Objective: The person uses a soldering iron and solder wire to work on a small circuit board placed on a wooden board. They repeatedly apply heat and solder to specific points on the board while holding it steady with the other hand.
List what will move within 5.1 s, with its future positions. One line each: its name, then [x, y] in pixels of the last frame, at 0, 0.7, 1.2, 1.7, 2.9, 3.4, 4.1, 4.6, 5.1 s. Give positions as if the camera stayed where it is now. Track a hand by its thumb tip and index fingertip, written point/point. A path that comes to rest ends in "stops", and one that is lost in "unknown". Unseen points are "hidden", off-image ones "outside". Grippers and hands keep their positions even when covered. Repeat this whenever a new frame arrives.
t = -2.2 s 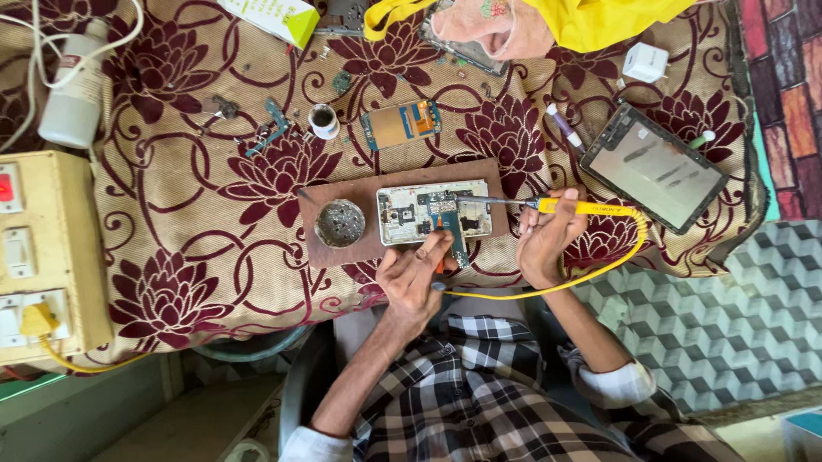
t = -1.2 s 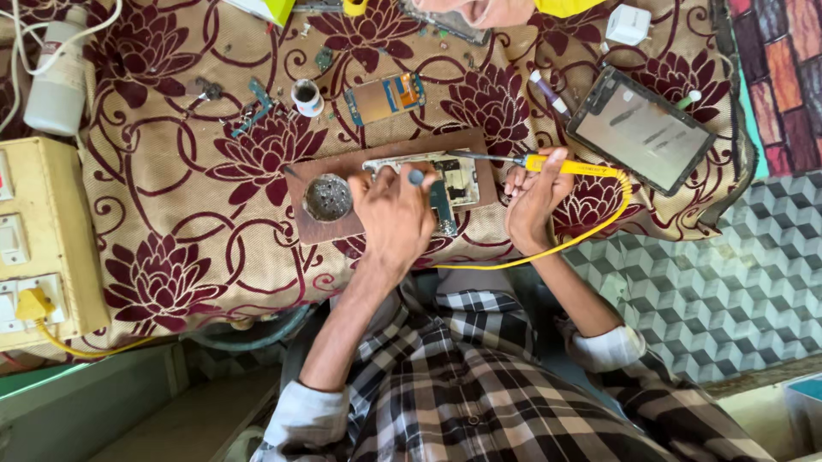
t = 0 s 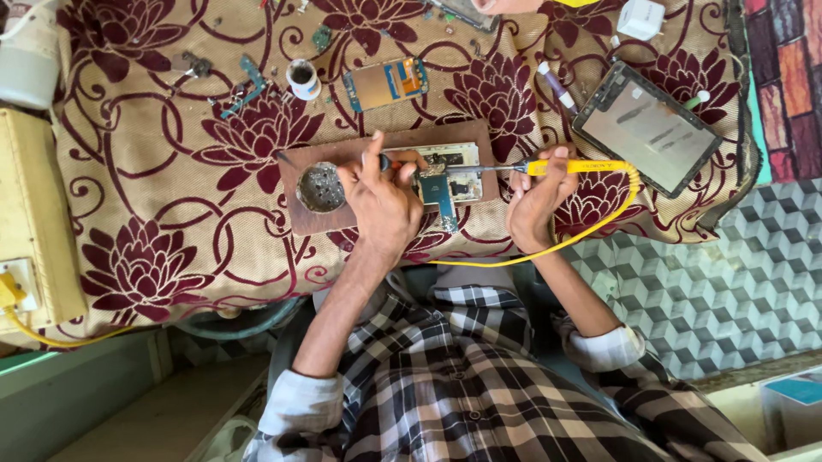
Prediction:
yellow soldering iron: [537, 168] [540, 167] [540, 162] [558, 147] [548, 148] [533, 161] stops
orange and black screwdriver: [384, 163] [391, 170] [393, 169] [392, 171] [404, 186] [394, 183] [397, 185] [402, 184] [404, 184]
left hand: [397, 172]/[377, 137] [406, 166]/[380, 145] [408, 167]/[383, 144] [405, 171]/[383, 146] [408, 176]/[389, 154] [406, 168]/[378, 151] [410, 168]/[382, 150] [417, 169]/[386, 147] [418, 169]/[389, 148]
right hand: [566, 155]/[549, 161] [570, 152]/[553, 158] [570, 145]/[546, 156] [589, 135]/[562, 153] [575, 141]/[552, 135] [562, 152]/[536, 154] [563, 147]/[540, 156] [556, 143]/[548, 155] [553, 149]/[550, 156]

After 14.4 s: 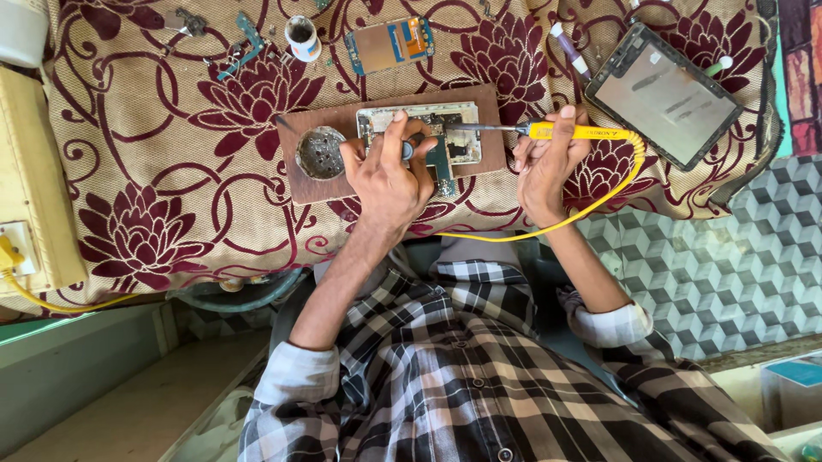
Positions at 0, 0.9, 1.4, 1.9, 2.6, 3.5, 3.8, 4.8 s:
yellow soldering iron: [541, 131] [534, 130] [534, 129] [553, 112] [540, 145] [367, 201] [370, 191] [382, 183]
orange and black screwdriver: [407, 150] [408, 151] [409, 151] [418, 157] [536, 353] [616, 420] [606, 397] [604, 404]
blue L-shaped phone circuit board: [438, 154] [439, 155] [438, 155] [436, 153] [426, 142] stops
left hand: [420, 134]/[396, 114] [421, 134]/[399, 114] [420, 136]/[398, 113] [429, 142]/[413, 120] [568, 373]/[559, 394] [608, 458]/[596, 404] outside/[598, 407] outside/[609, 422]
right hand: [573, 112]/[552, 123] [561, 110]/[547, 124] [560, 110]/[546, 125] [567, 116]/[564, 110] [590, 138]/[545, 166] [351, 198]/[350, 181] [356, 189]/[354, 169] [366, 182]/[366, 164]

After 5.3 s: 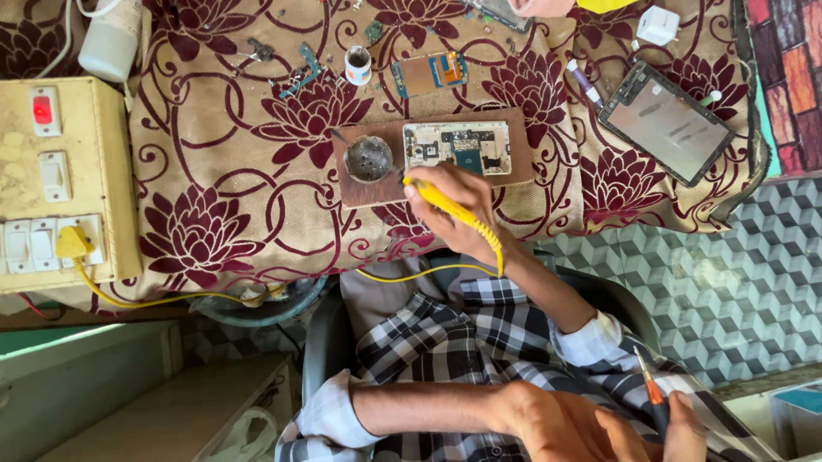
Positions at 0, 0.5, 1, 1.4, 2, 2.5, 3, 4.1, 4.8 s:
yellow soldering iron: [428, 193] [416, 206] [451, 190] [581, 153] [566, 150] [570, 166] [570, 152] [584, 138] [581, 130]
orange and black screwdriver: [655, 397] [660, 397] [666, 397] [465, 248] [445, 154] [438, 155] [428, 142] [459, 153] [421, 172]
blue L-shaped phone circuit board: [467, 159] [467, 159] [467, 159] [467, 159] [476, 156] [471, 154] [471, 153] [473, 157] [450, 151]
left hand: [671, 455]/[664, 406] [691, 456]/[684, 404] [717, 452]/[675, 392] [479, 233]/[474, 216] [445, 151]/[449, 131] [440, 152]/[446, 127] [457, 148]/[431, 128] [476, 160]/[445, 144] [429, 157]/[428, 166]
right hand: [412, 193]/[415, 177] [401, 209]/[397, 190] [433, 192]/[431, 173] [607, 151]/[579, 143] [586, 154]/[565, 143] [595, 149]/[573, 160] [601, 134]/[575, 140] [608, 126]/[584, 145] [605, 117]/[582, 134]

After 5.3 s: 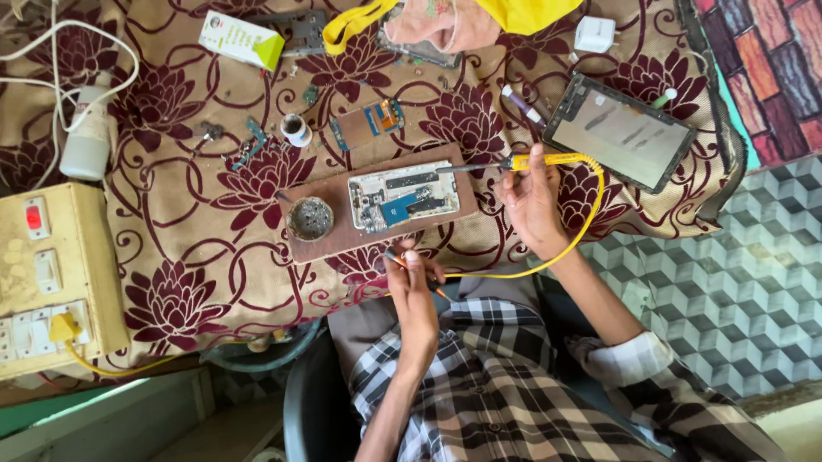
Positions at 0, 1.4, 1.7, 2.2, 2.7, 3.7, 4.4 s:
yellow soldering iron: [520, 162] [524, 172] [531, 174] [519, 181] [521, 181] [514, 188] [506, 176]
orange and black screwdriver: [408, 267] [378, 210] [369, 172] [334, 201] [339, 206] [379, 223] [387, 227]
left hand: [408, 258]/[413, 245] [396, 219]/[364, 191] [368, 197]/[371, 177] [344, 198]/[352, 191] [350, 207]/[350, 196] [381, 218]/[383, 208] [385, 219]/[382, 211]
right hand: [544, 150]/[523, 168] [545, 152]/[531, 168] [554, 157]/[533, 170] [540, 170]/[527, 178] [543, 172]/[526, 178] [522, 173]/[523, 187] [493, 160]/[505, 177]

